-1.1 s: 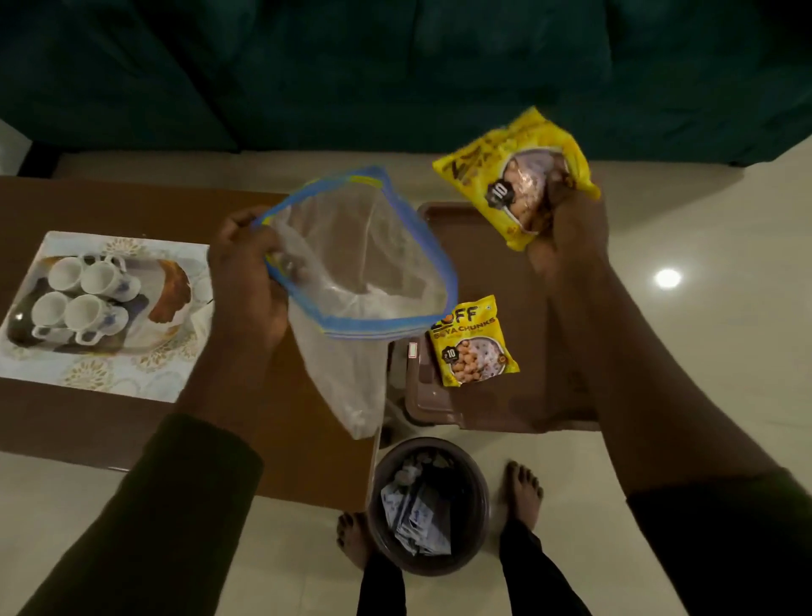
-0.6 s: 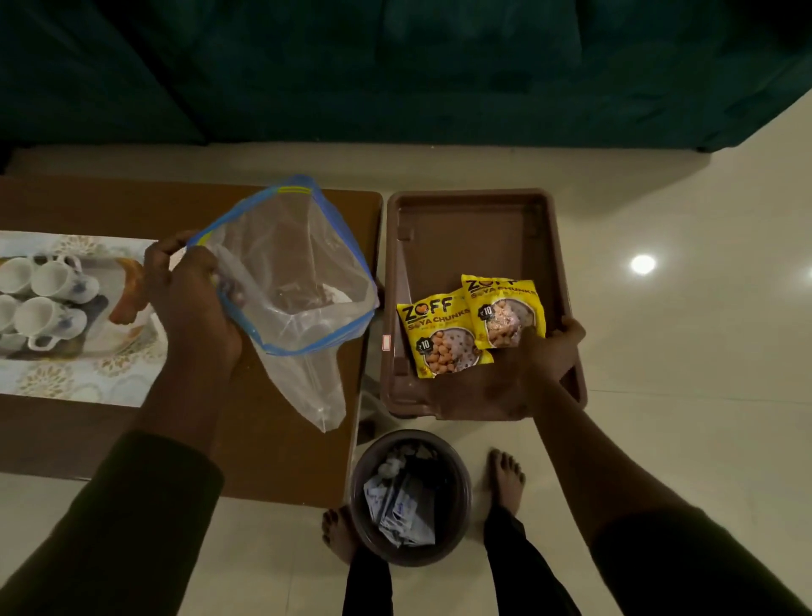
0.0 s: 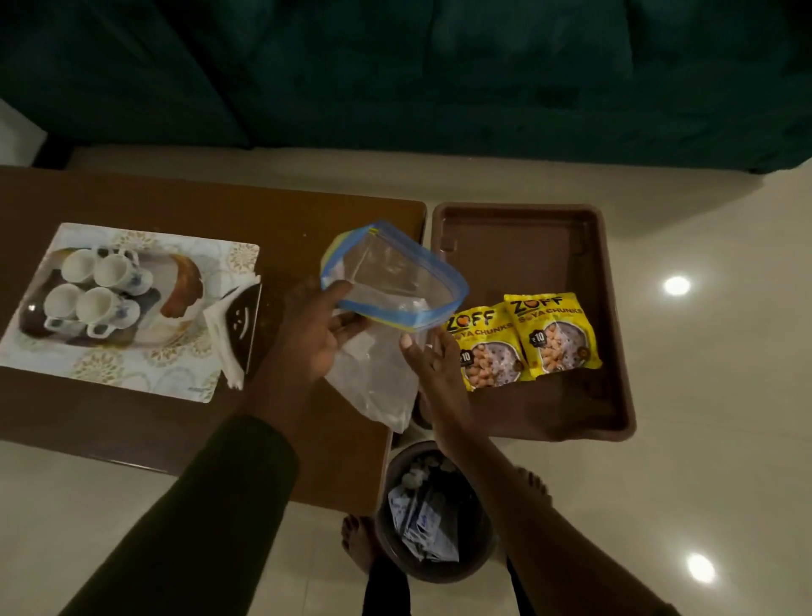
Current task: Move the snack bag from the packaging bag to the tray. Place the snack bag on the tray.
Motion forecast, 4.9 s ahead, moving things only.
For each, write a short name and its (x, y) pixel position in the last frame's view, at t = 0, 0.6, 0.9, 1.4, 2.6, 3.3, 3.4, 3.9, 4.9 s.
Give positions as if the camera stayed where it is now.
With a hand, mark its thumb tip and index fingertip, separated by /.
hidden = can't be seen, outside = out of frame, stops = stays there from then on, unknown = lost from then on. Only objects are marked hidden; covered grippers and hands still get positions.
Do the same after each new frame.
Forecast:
clear zip bag with blue seal: (384, 324) (389, 334) (382, 376) (379, 362) (368, 451) (438, 496) (433, 501) (435, 513) (435, 513)
left hand: (354, 283)/(350, 279) (351, 317)/(315, 301) (344, 283)/(311, 239) (324, 267)/(293, 256) (318, 437)/(324, 424) (431, 498)/(395, 463) (431, 509)/(394, 469) (477, 464)/(480, 453) (486, 351)/(462, 334)
right hand: (397, 343)/(419, 319) (407, 306)/(411, 327) (379, 333)/(386, 323) (388, 313)/(378, 314) (392, 432)/(390, 421) (450, 479)/(468, 470) (449, 474)/(468, 463) (489, 464)/(483, 460) (542, 328)/(529, 316)

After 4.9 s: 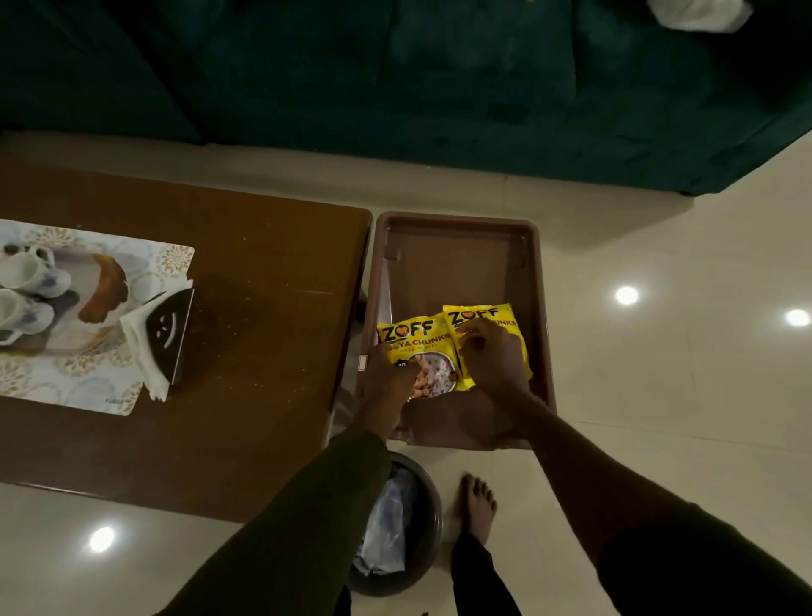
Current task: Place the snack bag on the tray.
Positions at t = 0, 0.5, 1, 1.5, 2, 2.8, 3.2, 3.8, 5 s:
yellow Zoff soya chunks packet: (488, 340) (490, 340) (479, 342) (463, 341) (332, 325) (20, 436) outside (57, 294) (78, 301)
yellow Zoff soya chunks packet: (421, 357) (422, 360) (394, 353) (357, 352) (211, 389) outside outside outside outside
left hand: (420, 362)/(399, 344) (429, 377)/(411, 352) (386, 369)/(381, 346) (336, 367)/(338, 344) (175, 402)/(180, 377) outside outside outside outside
right hand: (474, 340)/(463, 328) (451, 364)/(440, 354) (487, 346)/(512, 327) (465, 349)/(474, 339) (323, 330)/(340, 311) outside/(36, 416) outside (48, 283)/(82, 270) (79, 294)/(112, 282)

